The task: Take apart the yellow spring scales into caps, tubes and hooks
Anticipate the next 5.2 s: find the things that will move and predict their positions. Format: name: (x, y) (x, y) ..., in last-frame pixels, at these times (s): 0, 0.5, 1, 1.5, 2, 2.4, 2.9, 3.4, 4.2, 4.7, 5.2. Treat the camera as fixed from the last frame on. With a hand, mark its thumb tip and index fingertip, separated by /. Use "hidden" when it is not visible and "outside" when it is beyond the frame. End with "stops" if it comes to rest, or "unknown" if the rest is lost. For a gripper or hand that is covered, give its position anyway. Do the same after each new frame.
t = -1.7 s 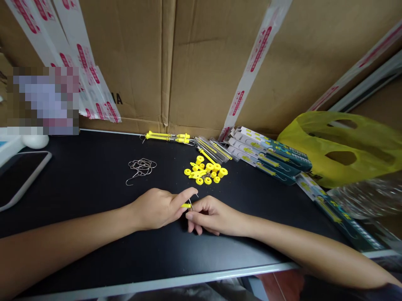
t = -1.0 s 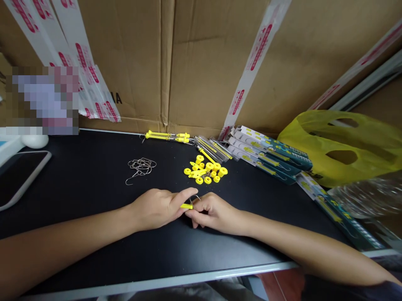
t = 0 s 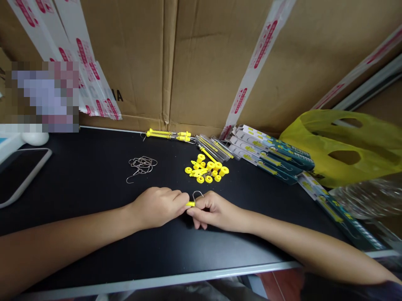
yellow scale rod with spring: (190, 204) (186, 202) (190, 203) (187, 200) (188, 202) (191, 206) (190, 208) (190, 205) (178, 184) (185, 211) (188, 217)
metal wire hook: (196, 196) (195, 195) (196, 194) (193, 195) (196, 196) (199, 200) (197, 205) (198, 201) (193, 216) (198, 185) (141, 170)
left hand: (187, 204)/(177, 207) (188, 201)/(194, 185) (186, 203)/(188, 202) (186, 201)/(196, 187) (187, 202)/(197, 187) (188, 207)/(200, 193) (190, 209)/(198, 195) (190, 206)/(196, 195) (179, 183)/(182, 177) (186, 213)/(179, 211) (181, 214)/(185, 214)
right hand: (187, 215)/(196, 231) (188, 210)/(199, 231) (186, 214)/(196, 230) (187, 207)/(192, 227) (189, 210)/(196, 232) (189, 213)/(196, 229) (189, 219)/(199, 245) (190, 214)/(200, 227) (189, 243)/(207, 269) (189, 193)/(201, 203) (134, 175)/(153, 179)

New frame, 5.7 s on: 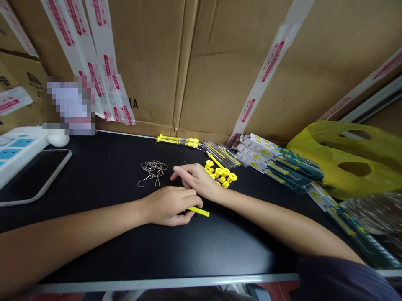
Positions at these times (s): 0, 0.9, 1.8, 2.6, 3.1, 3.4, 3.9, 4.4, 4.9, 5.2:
yellow scale rod with spring: (195, 210) (197, 191) (192, 196) (186, 185) (188, 186) (188, 186) (191, 189) (225, 142) (226, 151) hidden
yellow plastic cap: hidden (181, 186) hidden (207, 191) (208, 185) hidden hidden hidden hidden hidden
left hand: (191, 211)/(198, 211) (184, 195)/(191, 174) (194, 199)/(193, 199) (192, 182)/(191, 186) (193, 184)/(193, 189) (193, 184)/(194, 188) (193, 189)/(196, 191) (191, 184)/(196, 180) (192, 188)/(195, 193) (193, 189)/(196, 194)
right hand: (174, 168)/(173, 182) (204, 194)/(211, 207) (194, 212)/(200, 207) (204, 196)/(204, 193) (199, 174)/(201, 172) (201, 174)/(200, 172) (193, 204)/(193, 194) (230, 151)/(230, 151) (234, 152)/(233, 153) (214, 147)/(215, 148)

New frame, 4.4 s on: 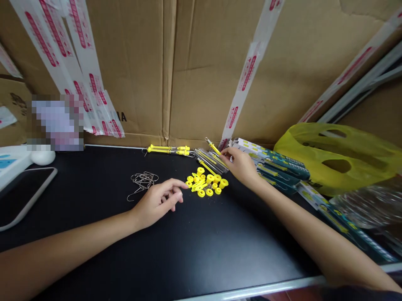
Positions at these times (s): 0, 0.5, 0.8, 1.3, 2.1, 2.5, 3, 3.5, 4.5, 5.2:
yellow scale rod with spring: (215, 149) (217, 157) hidden hidden hidden (222, 160) stops
yellow spring scale: (168, 148) (168, 148) (168, 148) (166, 148) (159, 141) (168, 173) (168, 217) (167, 214) stops
yellow screw cap: hidden hidden hidden hidden hidden (200, 158) (206, 209) (202, 210) stops
left hand: (181, 194)/(187, 190) (182, 199)/(187, 203) (184, 199)/(187, 205) (182, 204)/(188, 208) (182, 202)/(187, 208) (187, 250)/(198, 252) (191, 229)/(194, 210) (185, 218)/(191, 203) stops
right hand: (220, 157)/(220, 158) (224, 158)/(224, 158) (204, 155)/(206, 155) (181, 156)/(181, 148) (175, 142)/(175, 139) (186, 165)/(187, 161) (195, 212)/(197, 209) (201, 210)/(202, 213) (201, 217)/(204, 218) (199, 216)/(203, 217)

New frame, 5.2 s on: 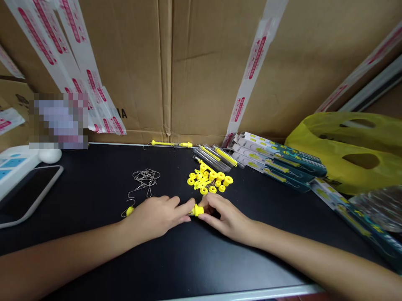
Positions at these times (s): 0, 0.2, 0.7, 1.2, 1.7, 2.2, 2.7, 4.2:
yellow spring scale: (166, 212) (165, 210) (166, 203) (166, 202) (166, 199) (166, 197) (164, 194) (164, 193)
yellow screw cap: (202, 211) (201, 209) (200, 201) (200, 202) (199, 198) (199, 197) (196, 191) (196, 193)
left hand: (185, 218)/(191, 203) (185, 216)/(191, 201) (185, 209)/(186, 199) (184, 207)/(186, 198) (183, 204)/(185, 195) (183, 202)/(185, 193) (182, 196)/(184, 189) (183, 198)/(183, 191)
right hand: (200, 214)/(204, 215) (200, 215)/(202, 209) (199, 206)/(200, 205) (200, 202)/(199, 204) (200, 204)/(198, 199) (198, 202)/(197, 197) (196, 196)/(194, 190) (197, 196)/(198, 193)

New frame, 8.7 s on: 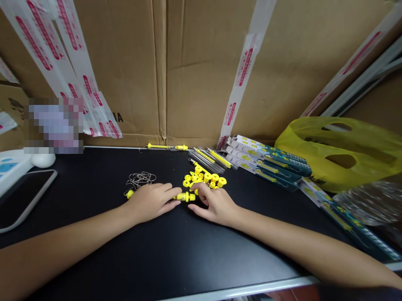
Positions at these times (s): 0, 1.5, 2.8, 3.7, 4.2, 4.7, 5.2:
yellow screw cap: (193, 197) (194, 197) (223, 189) stops
left hand: (178, 201)/(179, 194) (178, 200)/(179, 193) (178, 200)/(180, 193) (177, 197)/(179, 189) (174, 197)/(182, 182) (175, 195)/(178, 186) (174, 196)/(174, 190)
right hand: (191, 205)/(192, 191) (192, 201)/(192, 193) (224, 191)/(221, 184) (192, 213)/(189, 198) (179, 205)/(192, 211) (179, 216)/(181, 218) (183, 208)/(179, 209)

